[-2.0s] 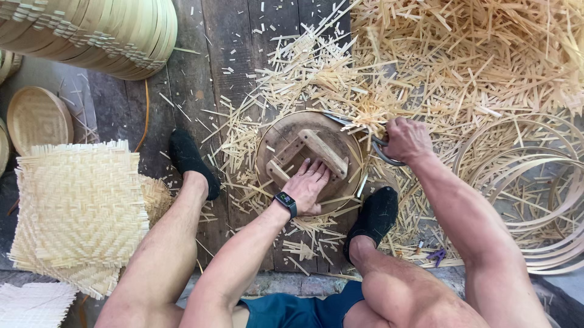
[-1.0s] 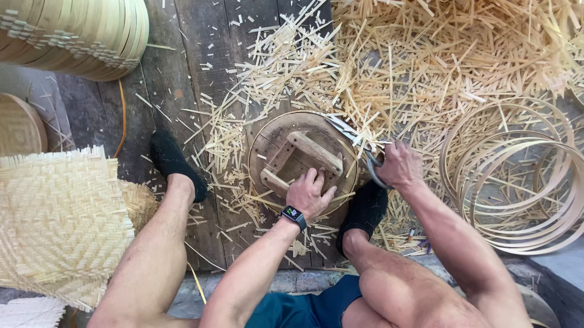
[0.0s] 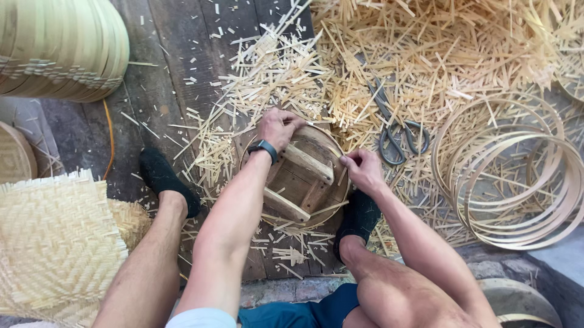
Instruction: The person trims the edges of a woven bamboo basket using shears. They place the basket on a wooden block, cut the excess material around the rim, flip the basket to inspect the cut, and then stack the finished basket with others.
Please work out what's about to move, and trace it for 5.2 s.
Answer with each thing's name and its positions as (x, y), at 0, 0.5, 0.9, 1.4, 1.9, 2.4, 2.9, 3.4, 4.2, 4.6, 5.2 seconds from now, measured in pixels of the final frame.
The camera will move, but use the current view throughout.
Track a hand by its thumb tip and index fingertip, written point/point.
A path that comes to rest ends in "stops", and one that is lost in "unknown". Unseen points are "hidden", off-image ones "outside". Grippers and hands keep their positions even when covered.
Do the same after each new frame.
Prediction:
round wooden block with feet: (296, 175) (296, 172) (302, 167) (297, 133) (308, 127) (357, 158) (325, 137) stops
round woven bamboo basket: (296, 175) (292, 174) (294, 170) (290, 139) (275, 124) (225, 120) (273, 145) (275, 139) outside outside outside
left hand: (300, 119)/(292, 121) (249, 150)/(244, 149) (247, 181)/(248, 187) (281, 193)/(278, 193) (277, 186)/(254, 169) (160, 135)/(169, 137) (218, 112)/(224, 126) (332, 180)/(328, 160) outside outside outside
right hand: (344, 158)/(348, 159) (340, 177)/(341, 174) (342, 171)/(342, 166) (337, 163)/(340, 163) (297, 147)/(289, 139) (385, 149)/(351, 142) (356, 162)/(329, 175) (423, 143)/(425, 134) (347, 187)/(349, 185) stops

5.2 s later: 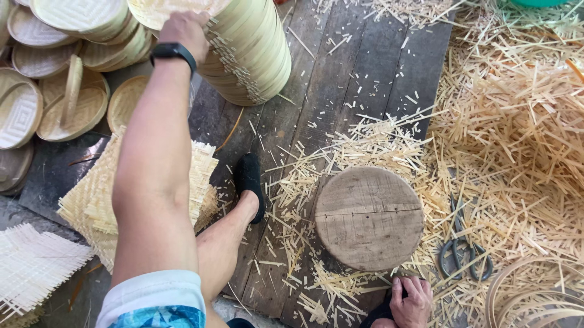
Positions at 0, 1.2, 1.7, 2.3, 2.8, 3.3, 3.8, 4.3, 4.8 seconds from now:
round woven bamboo basket: (178, 11) hidden hidden hidden hidden hidden hidden hidden (221, 40)
woven bamboo mat: (196, 178) (364, 230) (359, 212) (393, 229) (365, 212) (359, 205) (357, 199) (373, 228) (373, 228)
thin bamboo hoop: hidden hidden hidden hidden outside outside outside outside (468, 310)
left hand: (203, 27)/(203, 21) (334, 276)/(346, 262) (310, 201)/(304, 197) (361, 261)/(364, 258) (315, 206)/(307, 199) (316, 202)/(311, 195) (317, 198)/(303, 181) (354, 201)/(332, 168) (338, 180)/(345, 196)
right hand: (395, 278)/(397, 277) (445, 256)/(420, 247) (397, 240)/(409, 237) (353, 247)/(362, 224) (353, 247)/(363, 221) outside outside outside (558, 271)/outside

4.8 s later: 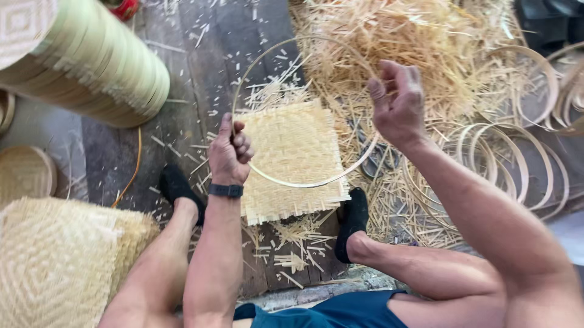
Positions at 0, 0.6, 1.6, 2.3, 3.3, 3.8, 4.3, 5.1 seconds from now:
woven bamboo mat: (290, 162) (290, 162) (290, 162) (290, 162) (309, 144) (307, 141) (303, 147) (305, 147)
thin bamboo hoop: (308, 111) (281, 130) (271, 143) (295, 146) (312, 150) (309, 142) (304, 146) (305, 147)
left hand: (223, 117)/(238, 129) (214, 129)/(222, 143) (231, 165)/(225, 154) (252, 157)/(246, 154) (293, 104)/(292, 100) (294, 101)/(293, 95) (289, 102)/(283, 112) (271, 109)/(263, 119)
right hand: (369, 79)/(382, 63) (352, 96)/(348, 116) (322, 140)/(323, 128) (342, 135)/(345, 132) (290, 205)/(285, 176) (295, 192)/(289, 170) (307, 97)/(305, 100) (332, 97)/(332, 108)

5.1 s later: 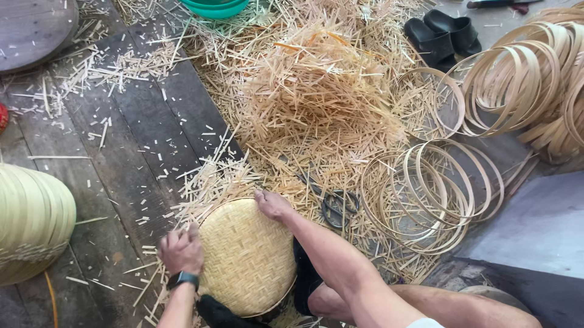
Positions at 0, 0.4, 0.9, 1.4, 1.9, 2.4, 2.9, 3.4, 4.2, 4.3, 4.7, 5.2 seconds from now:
metal shears: (330, 200) (330, 200) (330, 200) (330, 200) (330, 200) (311, 207) (309, 214) (292, 227) (286, 225) (277, 225) (267, 220) (276, 220)
round wooden block with feet: hidden hidden hidden hidden (250, 257) (244, 268) (241, 268) (233, 267) (237, 275) stops
woven bamboo mat: (246, 255) (242, 262) (227, 264) (232, 257) (251, 261) (245, 271) (243, 272) (232, 267) (237, 277) (238, 275) (237, 275) (233, 273)
thin bamboo hoop: (246, 258) (242, 265) (227, 267) (232, 258) (251, 261) (245, 271) (243, 272) (232, 267) (237, 277) (238, 275) (237, 275) (233, 273)
left hand: (194, 223)/(189, 233) (187, 234)/(186, 241) (150, 278)/(145, 281) (158, 284)/(171, 271) (194, 269)/(189, 269) (262, 242)/(201, 265) (275, 260)/(210, 248) (268, 248)/(219, 237) (277, 271)/(239, 237) (277, 273)/(242, 236) (272, 285)/(249, 237) (262, 304)/(257, 254)
right hand: (255, 191)/(260, 198) (261, 196)/(265, 199) (297, 224)/(308, 218) (280, 202)/(274, 209) (286, 216)/(284, 216) (329, 225)/(329, 205) (321, 237)/(318, 232) (295, 236)/(304, 217) (291, 231)/(299, 214) (289, 224)/(294, 208) (279, 226)/(283, 207) (284, 223)/(287, 206)

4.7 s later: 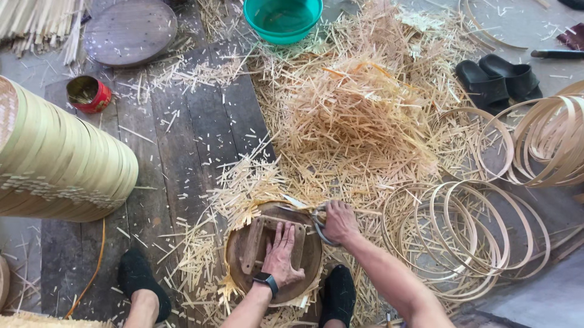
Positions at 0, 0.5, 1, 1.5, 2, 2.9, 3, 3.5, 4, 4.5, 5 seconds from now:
metal shears: (312, 214) (321, 217) (319, 220) (325, 226) (317, 226) (317, 228) (318, 228) (298, 226) (294, 222) (302, 230) (307, 228)
round wooden block with feet: (274, 251) (273, 249) (265, 254) (266, 260) (263, 262) (259, 264) (261, 264) (263, 267) (263, 266) (257, 266) (256, 268)
woven bamboo mat: (274, 251) (271, 248) (263, 254) (264, 260) (262, 262) (257, 263) (259, 263) (262, 266) (261, 264) (255, 265) (254, 267)
thin bamboo hoop: (274, 251) (271, 248) (263, 254) (264, 260) (262, 262) (257, 263) (259, 263) (262, 266) (261, 264) (256, 265) (254, 267)
left hand: (302, 273)/(292, 223) (289, 286)/(296, 241) (302, 260)/(273, 235) (297, 285)/(282, 246) (287, 303)/(282, 256) (293, 266)/(258, 238) (294, 269)/(261, 237) (290, 291)/(273, 245) (276, 305)/(282, 256) (290, 267)/(258, 250) (285, 289)/(261, 253)
right hand: (321, 222)/(330, 206) (327, 221)/(334, 207) (329, 222)/(338, 216) (331, 229)/(334, 216) (327, 231)/(334, 215) (325, 220)/(330, 220) (319, 227)/(328, 218) (310, 229)/(316, 211) (304, 230)/(312, 210) (309, 230)/(313, 212) (310, 233)/(321, 220)

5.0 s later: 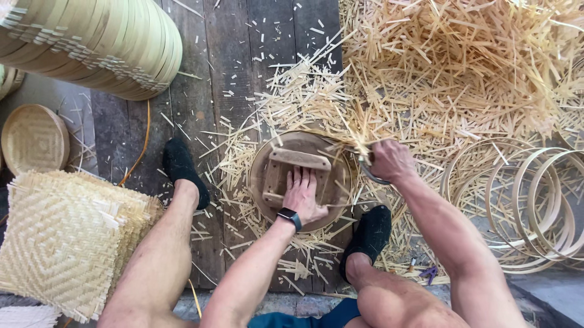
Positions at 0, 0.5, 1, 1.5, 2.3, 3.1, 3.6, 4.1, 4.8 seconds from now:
metal shears: (361, 155) (358, 153) (361, 146) (420, 145) stops
round wooden block with feet: (300, 179) (297, 183) (296, 183) (306, 188) (297, 186) (306, 164) (301, 162) (338, 159) (346, 164)
woven bamboo mat: (300, 179) (297, 183) (297, 183) (305, 188) (298, 187) (307, 165) (302, 163) (311, 151) (283, 156)
thin bamboo hoop: (300, 179) (297, 183) (297, 183) (305, 188) (298, 187) (307, 165) (302, 163) (311, 151) (283, 156)
left hand: (324, 207)/(308, 167) (307, 225)/(312, 178) (298, 227)/(311, 187) (322, 142)/(319, 139) (253, 164)/(251, 165) (280, 203)/(282, 207) (272, 196)/(273, 199) (287, 193)/(276, 171) (225, 135)/(231, 143)
right hand: (366, 161)/(380, 151) (376, 162)/(379, 154) (377, 157)/(381, 158) (362, 181)/(363, 179) (387, 168)/(385, 169) (352, 185)/(353, 184) (347, 171)/(356, 165) (376, 154)/(347, 144) (372, 168)/(337, 174)

